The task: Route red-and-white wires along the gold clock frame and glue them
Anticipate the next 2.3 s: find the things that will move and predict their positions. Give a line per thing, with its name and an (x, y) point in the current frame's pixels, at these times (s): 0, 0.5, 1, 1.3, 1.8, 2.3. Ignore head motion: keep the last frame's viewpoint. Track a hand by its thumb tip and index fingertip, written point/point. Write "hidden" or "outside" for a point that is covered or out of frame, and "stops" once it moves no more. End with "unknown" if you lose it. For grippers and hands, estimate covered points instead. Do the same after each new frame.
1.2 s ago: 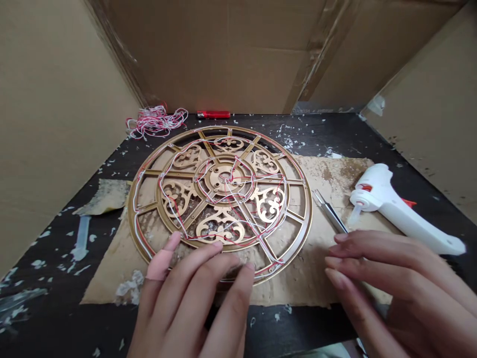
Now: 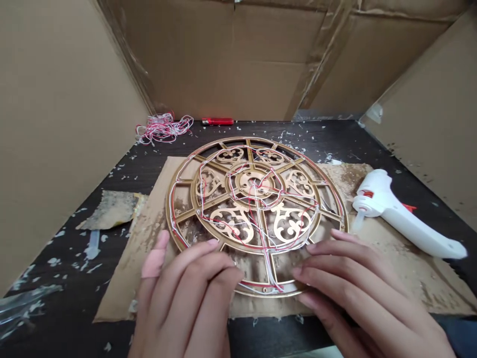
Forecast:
left hand: (212, 292)/(243, 279) (236, 300)/(253, 289) (226, 298)/(247, 284) (234, 293)/(252, 291) (231, 296)/(247, 297) (258, 308)/(262, 300)
right hand: (307, 287)/(296, 279) (309, 300)/(289, 290) (333, 302)/(327, 317) (291, 304)/(263, 294) (260, 296)/(252, 285) (264, 284)/(266, 288)

